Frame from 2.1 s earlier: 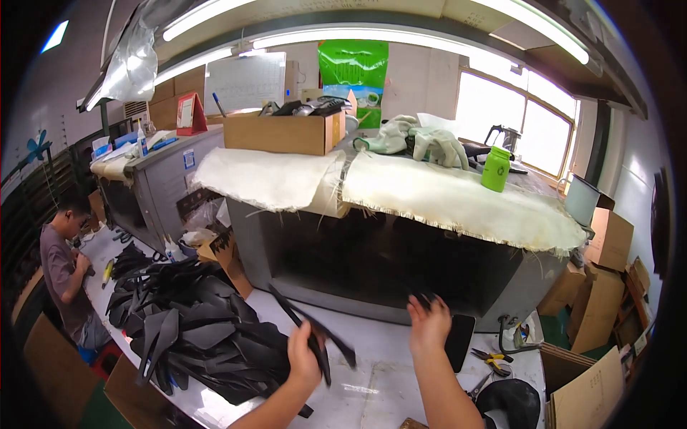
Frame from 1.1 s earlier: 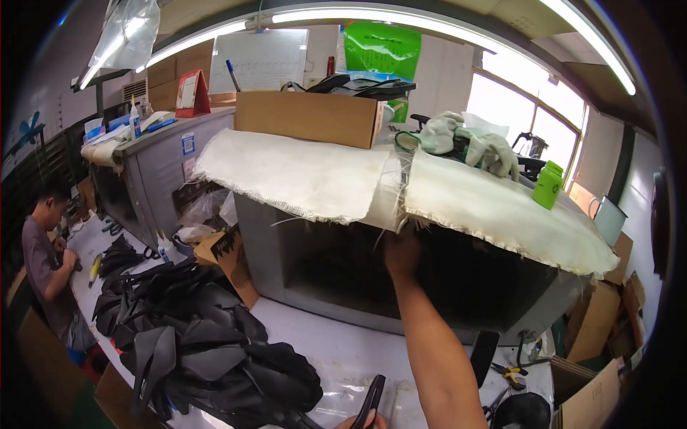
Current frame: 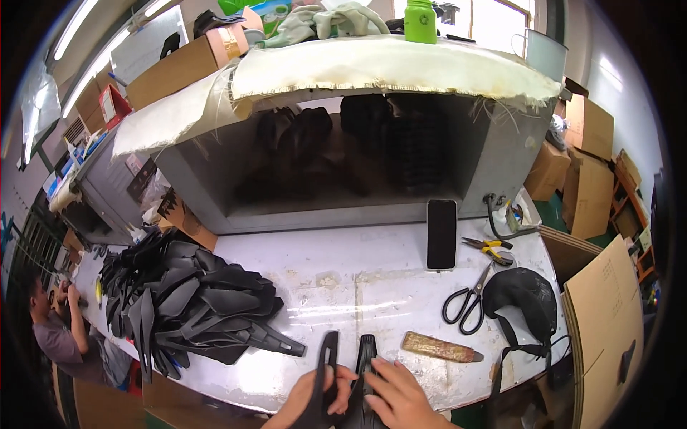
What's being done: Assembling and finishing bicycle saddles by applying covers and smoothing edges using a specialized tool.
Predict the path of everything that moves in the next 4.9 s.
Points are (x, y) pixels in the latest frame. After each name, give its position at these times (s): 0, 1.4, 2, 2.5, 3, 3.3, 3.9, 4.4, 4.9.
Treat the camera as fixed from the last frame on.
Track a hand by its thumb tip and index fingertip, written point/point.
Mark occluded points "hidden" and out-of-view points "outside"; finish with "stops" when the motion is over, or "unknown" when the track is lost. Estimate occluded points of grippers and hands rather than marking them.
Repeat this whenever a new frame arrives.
black padded saddle cover: (321, 391) (375, 394) (366, 368) (368, 380) (371, 370) (369, 377) (385, 388) (387, 392) (386, 394)
glossy black saddle shell: (363, 391) (363, 371) (364, 387) (365, 386) (368, 391) (368, 412) (368, 404) (373, 403) (374, 405)
left hand: (328, 370)/(350, 375) (368, 419)/(368, 383) (353, 371)/(359, 344) (353, 382)/(359, 364) (372, 380)/(364, 348) (365, 387)/(368, 354) (368, 371)/(367, 335) (372, 370)/(369, 335) (362, 379)/(363, 342)
right hand: (370, 398)/(367, 379) (378, 391)/(381, 371) (384, 378)/(379, 353) (385, 395)/(377, 371) (377, 401)/(383, 365) (381, 404)/(381, 369) outside outside/(396, 403) outside/(398, 411)

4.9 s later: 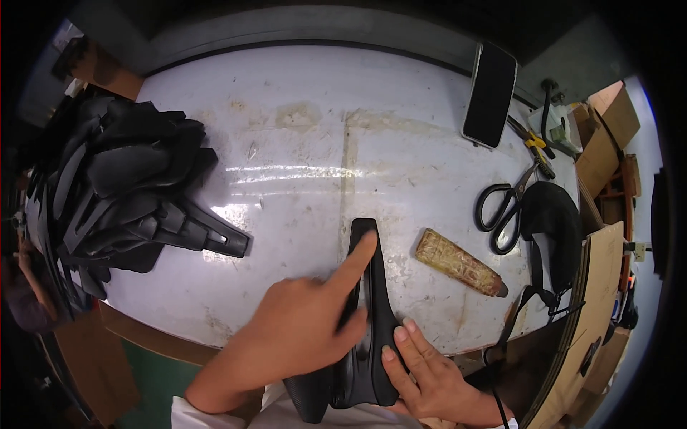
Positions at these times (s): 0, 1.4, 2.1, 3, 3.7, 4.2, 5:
black padded saddle cover: (376, 327) (349, 319) (352, 336) (339, 372) (374, 399) (376, 396) (363, 384)
glossy black saddle shell: (359, 349) (352, 319) (354, 334) hidden hidden hidden hidden
left hand: (340, 298)/(347, 233) (342, 408)/(335, 345) (300, 346)/(300, 309) (330, 391)/(334, 385) (361, 427)/(365, 417) (362, 425)/(362, 417) (347, 376)/(360, 339)
right hand: (381, 399)/(389, 352) (375, 389)/(379, 343) (381, 403)/(386, 355) outside/(382, 412) (390, 382)/(372, 379) outside (405, 365)/(390, 321)

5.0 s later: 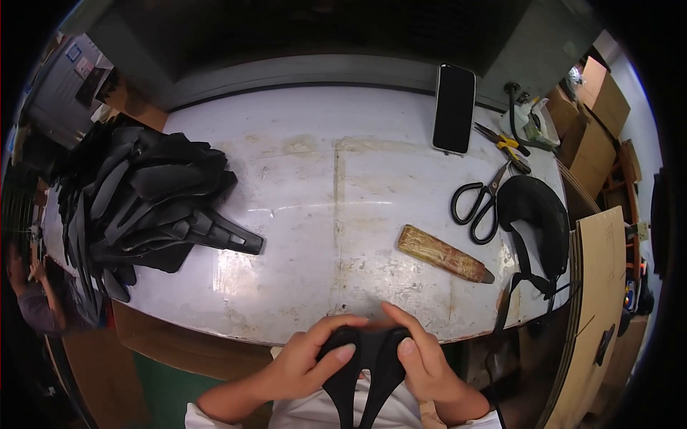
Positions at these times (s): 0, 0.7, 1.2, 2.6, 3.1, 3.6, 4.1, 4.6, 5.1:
black padded saddle cover: (364, 363) (360, 367) (362, 373) (361, 379) (360, 372) (358, 379) (365, 373) (366, 368) (363, 367)
tape-wrapped smoothing tool: (444, 254) (444, 254) (440, 255) hidden (446, 367) (388, 348) (399, 350) (395, 353) (387, 337)
left hand: (349, 353)/(360, 322) (376, 372)/(371, 329) (381, 359)/(412, 335) (390, 358)/(399, 342) (387, 350)/(386, 334) (379, 352)/(376, 343) (377, 354)/(382, 342) (375, 354)/(384, 340) (368, 355)/(385, 339)
right hand: (401, 343)/(387, 306) (383, 353)/(373, 341) (440, 266)/(454, 236) (397, 419)/(419, 388) (415, 379)/(425, 356) (379, 420)/(384, 408) (400, 421)/(403, 409) (404, 420)/(405, 410) (414, 408)/(410, 400)

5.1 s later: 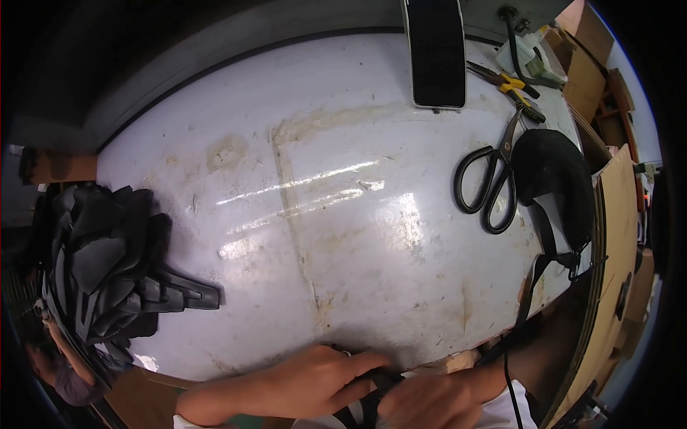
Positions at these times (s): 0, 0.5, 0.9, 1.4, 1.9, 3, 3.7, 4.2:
black padded saddle cover: (368, 401) (373, 397) (369, 396) (374, 399) (315, 368) (388, 396) (349, 391) (339, 390)
tape-wrapped smoothing tool: (386, 383) (390, 388) (392, 392) (478, 427) (502, 388) (400, 428) outside outside
left hand: (372, 388)/(389, 364) (371, 387)/(386, 363) (373, 390)/(382, 369) (370, 388)/(380, 372) (260, 402)/(237, 375) outside/(372, 413) (341, 427)/(323, 415) outside/(338, 405)
right hand: outside outside outside outside (468, 388)/(471, 346) outside outside outside

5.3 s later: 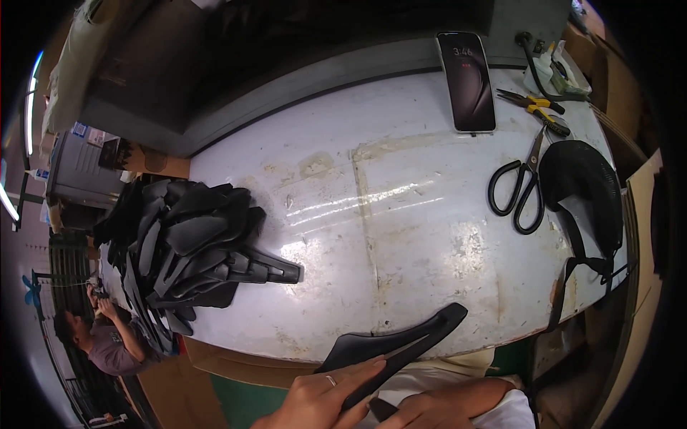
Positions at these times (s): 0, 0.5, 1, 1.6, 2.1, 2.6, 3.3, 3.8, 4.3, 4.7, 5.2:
black padded saddle cover: (389, 350) (391, 355) (405, 340) (407, 340) (378, 349) (368, 359) (353, 372) (346, 373) (339, 372) (374, 343) (427, 368)
tape-wrapped smoothing tool: (383, 410) (381, 390) (449, 352) (402, 371) (462, 394) (503, 373) (445, 413) (440, 415) (436, 415) (459, 388) (415, 382)
left hand: (366, 400)/(384, 365) (359, 392)/(374, 361) (395, 360)/(387, 334) (407, 364)/(403, 329) (437, 348)/(403, 352) (425, 374)/(393, 363) (362, 395)/(319, 380) (336, 389)/(307, 378) (321, 379)/(301, 368) (343, 352)/(335, 324) (414, 370)/(416, 346)
right hand: outside outside (436, 406)/(438, 402) (411, 428)/(412, 423) (442, 409)/(442, 404) (454, 381)/(449, 343) (379, 388)/(426, 365) (394, 396)/(410, 380) (397, 402)/(403, 383) (447, 389)/(448, 363) outside

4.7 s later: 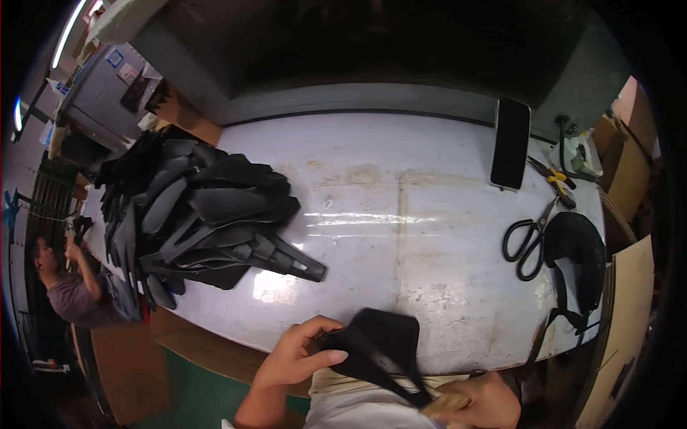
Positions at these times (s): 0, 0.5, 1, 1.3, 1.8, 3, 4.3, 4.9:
black padded saddle cover: (378, 352) (422, 382) (419, 382) (420, 383) (421, 386) (427, 384) (436, 397) (441, 396)
tape-wrapped smoothing tool: (448, 404) (424, 390) (408, 380) (419, 383) (412, 397) hidden hidden (419, 403)
left hand: (347, 356)/(343, 328) (410, 383)/(416, 361) (400, 390)/(412, 366) (401, 392)/(409, 369) (402, 390)/(408, 368) (423, 399)/(438, 361) (412, 418)/(418, 399) (417, 415)/(403, 404)
right hand: (435, 404)/(441, 380) outside outside outside outside outside/(426, 425) outside outside

